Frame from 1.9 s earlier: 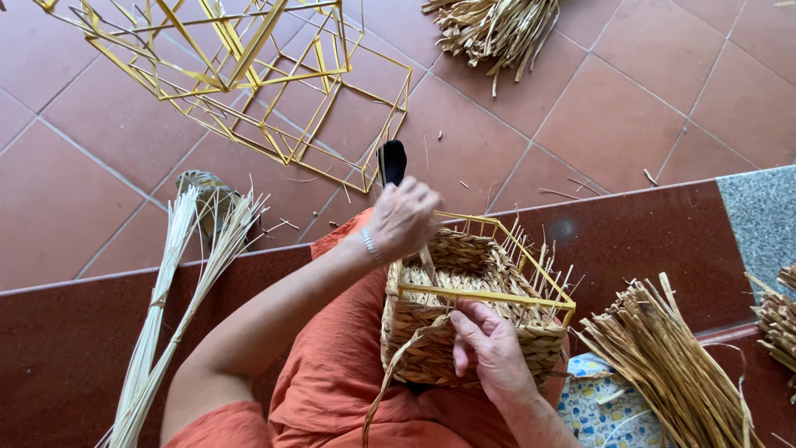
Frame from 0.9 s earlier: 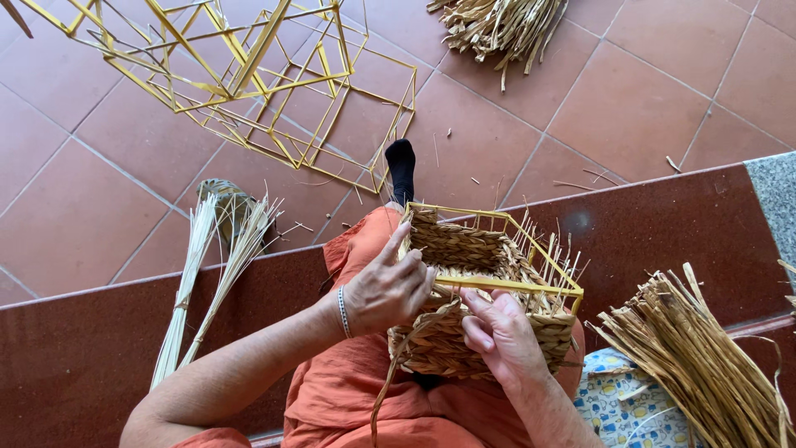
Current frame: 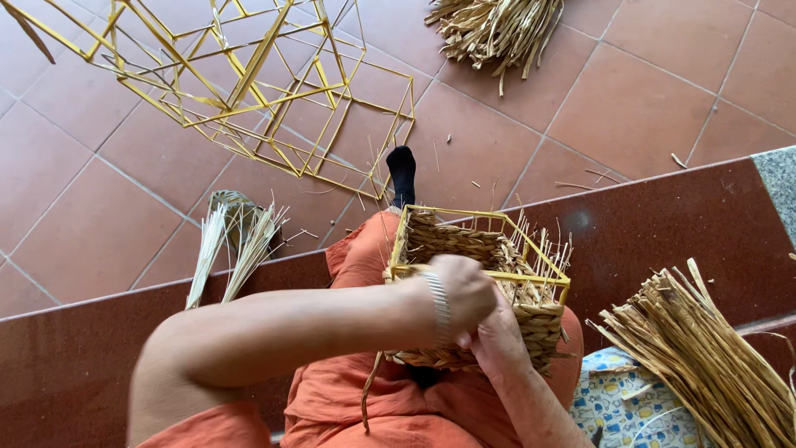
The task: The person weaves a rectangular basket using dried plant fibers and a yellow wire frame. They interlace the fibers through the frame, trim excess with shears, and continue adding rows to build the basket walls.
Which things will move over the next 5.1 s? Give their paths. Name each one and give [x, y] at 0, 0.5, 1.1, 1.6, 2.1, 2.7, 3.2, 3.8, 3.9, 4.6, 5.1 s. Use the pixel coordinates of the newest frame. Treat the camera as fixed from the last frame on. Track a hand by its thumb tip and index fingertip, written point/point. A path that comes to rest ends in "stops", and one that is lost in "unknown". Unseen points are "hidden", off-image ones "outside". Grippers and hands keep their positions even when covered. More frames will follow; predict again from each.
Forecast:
woven basket with yellow wire frame: [478, 291] [475, 289] [468, 283] [474, 281] [468, 281] [468, 293] [458, 309] [467, 288] [458, 281] [429, 261] [448, 266]
dried plant fiber strand: hidden hidden hidden hidden hidden hidden hidden hidden [430, 361] [279, 274] [315, 277]
left hand: [454, 334]/[458, 313] [396, 306]/[394, 307] [402, 302]/[391, 289] [426, 311]/[428, 303] [402, 285]/[396, 254] [383, 295]/[386, 305] [360, 309]/[364, 312] [397, 348]/[396, 318] [404, 358]/[406, 329] [358, 284]/[354, 269] [411, 285]/[405, 274]
right hand: [465, 288]/[458, 281] [455, 314]/[460, 283] [445, 282]/[443, 271] [445, 282]/[438, 270] [427, 288]/[422, 276] [432, 286]/[442, 277] [628, 354]/[634, 355] [525, 374]/[535, 364] [441, 384]/[448, 370] [417, 283]/[416, 278] [422, 275]/[424, 272]

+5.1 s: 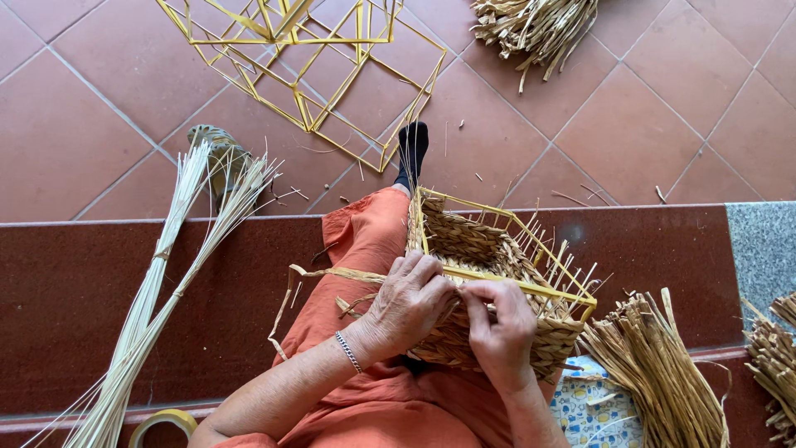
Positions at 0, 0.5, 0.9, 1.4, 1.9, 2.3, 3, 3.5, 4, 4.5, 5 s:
dried plant fiber strand: [353, 274] [354, 281] [360, 280] [363, 279] [297, 285] [342, 283] [369, 306] [379, 294] [366, 290] [379, 296] [378, 314]
left hand: [452, 298]/[450, 288] [380, 334]/[388, 321] [338, 318]/[347, 292] [351, 347]/[365, 309] [393, 263]/[397, 249] [428, 309]/[437, 282] [428, 265]/[437, 270] [390, 233]/[395, 233] [368, 198]/[370, 204] [325, 225]/[365, 218] [390, 248]/[394, 261]
right hand: [465, 290]/[470, 289] [455, 285]/[452, 278] [447, 295]/[447, 281] [448, 283]/[451, 274] [451, 293]/[450, 283] [450, 300]/[444, 289] [434, 298]/[444, 296] [440, 294]/[458, 273] [448, 287]/[456, 269] [511, 286]/[512, 277] [440, 265]/[436, 262]

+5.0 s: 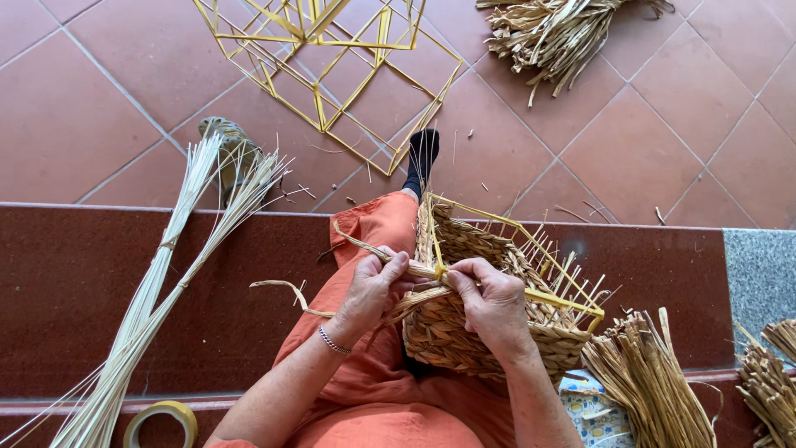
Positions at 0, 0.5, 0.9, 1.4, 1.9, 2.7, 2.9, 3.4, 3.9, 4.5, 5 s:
woven basket with yellow wire frame: [495, 291] [497, 290] [484, 326] [471, 319] [505, 318] [505, 318] [497, 287] [490, 274] stops
dried plant fiber strand: [386, 317] [391, 313] [399, 329] [399, 329] [399, 329] [399, 329] [365, 306] [358, 300] [358, 302] [360, 300] [281, 293]
dried plant fiber strand: hidden hidden hidden hidden hidden [417, 349] [257, 266] [338, 212] [338, 227] [345, 233] [347, 225]
left hand: [400, 254]/[404, 266] [385, 249]/[405, 268] [322, 246]/[343, 254] [267, 244]/[270, 229] [326, 267]/[325, 250] [364, 277]/[377, 278] [251, 200]/[254, 185] [425, 245]/[417, 241] [429, 249]/[419, 248] [429, 265]/[432, 256] [417, 269]/[425, 265]
right hand: [451, 273]/[447, 270] [446, 280]/[446, 253] [646, 407]/[650, 400] [606, 395]/[605, 397] [616, 412]/[612, 407] [468, 357]/[474, 351] [463, 296]/[465, 276] [447, 262]/[448, 242] [446, 263]/[446, 239] [448, 262]/[444, 243] [447, 267]/[440, 246]

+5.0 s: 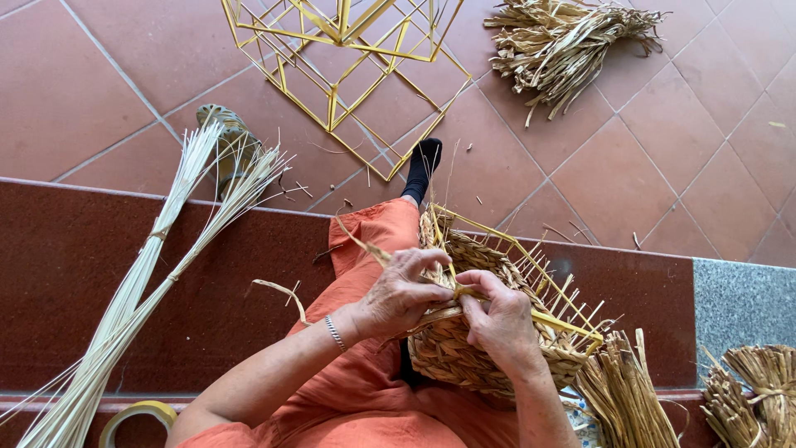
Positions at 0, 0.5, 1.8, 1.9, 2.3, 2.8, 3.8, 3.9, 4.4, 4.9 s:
woven basket with yellow wire frame: [500, 309] [500, 308] [458, 292] [458, 291] [464, 293] [459, 288] [468, 294] stops
dried plant fiber strand: [302, 316] [331, 311] hidden hidden hidden hidden hidden hidden hidden hidden
left hand: [439, 301]/[449, 299] [423, 309]/[445, 291] [407, 260]/[392, 233] [409, 263]/[392, 238] [443, 285]/[450, 277] [516, 309]/[520, 303] [503, 303]/[525, 296] [499, 305]/[523, 293] [501, 365]/[537, 358] [534, 298]/[540, 287]
right hand: [466, 299]/[459, 279] [465, 294]/[468, 281] [557, 321]/[561, 309] [555, 323]/[553, 309] [550, 331]/[567, 313] [554, 323]/[562, 318] [553, 313]/[555, 315] [551, 311]/[556, 314] [548, 308]/[547, 302] [553, 318]/[553, 309]

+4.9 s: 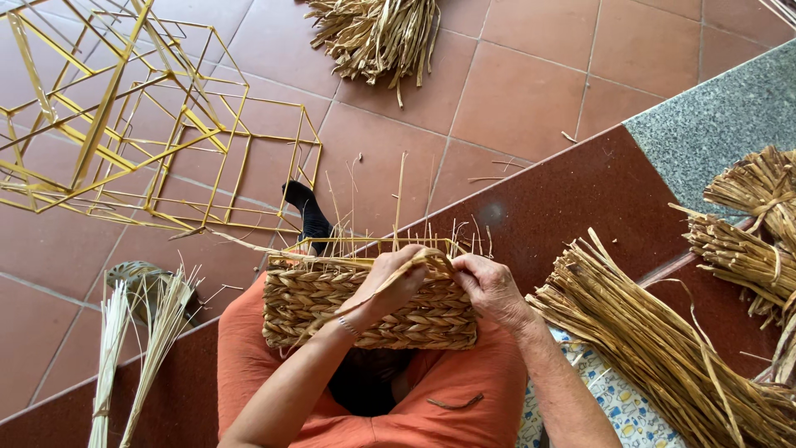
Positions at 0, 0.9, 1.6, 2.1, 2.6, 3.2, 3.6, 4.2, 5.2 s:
left hand: [423, 267]/[427, 253] [385, 273]/[396, 262] [382, 289]/[379, 266] [407, 287]/[413, 277] [414, 268]/[417, 234] [380, 263]/[410, 270] [407, 285]/[406, 248] [404, 313]/[406, 303] [409, 275]/[395, 279]
right hand: [454, 274]/[450, 266] [439, 266]/[442, 267] [438, 259]/[446, 260] [443, 286]/[431, 268] [443, 266]/[436, 259] [435, 259]/[434, 252] [430, 274]/[430, 266] [431, 264]/[434, 261] [431, 263]/[434, 252]

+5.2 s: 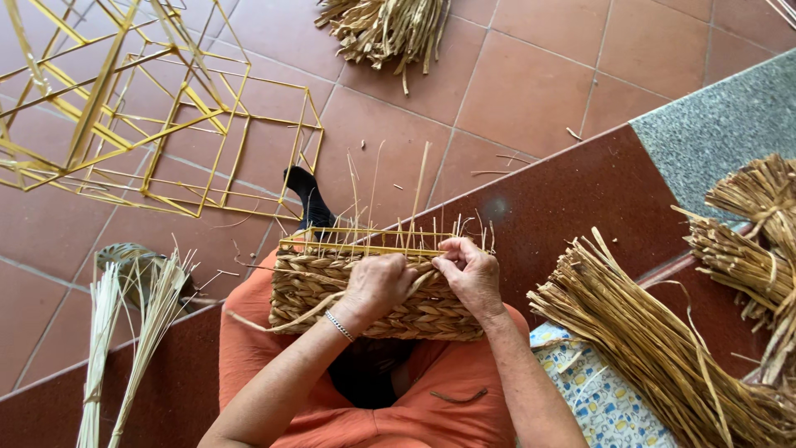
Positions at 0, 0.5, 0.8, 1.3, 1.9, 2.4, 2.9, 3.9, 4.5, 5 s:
dried plant fiber strand: hidden hidden hidden [561, 372] [350, 300] [158, 278] [316, 281] [341, 271] [289, 256] [323, 272]
left hand: [415, 270]/[400, 274] [411, 277]/[394, 280] [408, 282]/[394, 282] [409, 275]/[406, 257] [222, 238]/[245, 240] [340, 270]/[340, 264] [431, 269]/[429, 264] [415, 299]/[409, 279] [393, 271]/[393, 252] [418, 255]/[418, 256]
right hand: [438, 259]/[442, 249] [570, 310]/[574, 309] [576, 311]/[578, 312] [480, 303]/[485, 295] [440, 249]/[445, 245] [443, 257]/[445, 254] [448, 276]/[452, 271] [443, 251]/[448, 240] [436, 260]/[434, 251] [444, 258]/[441, 250]

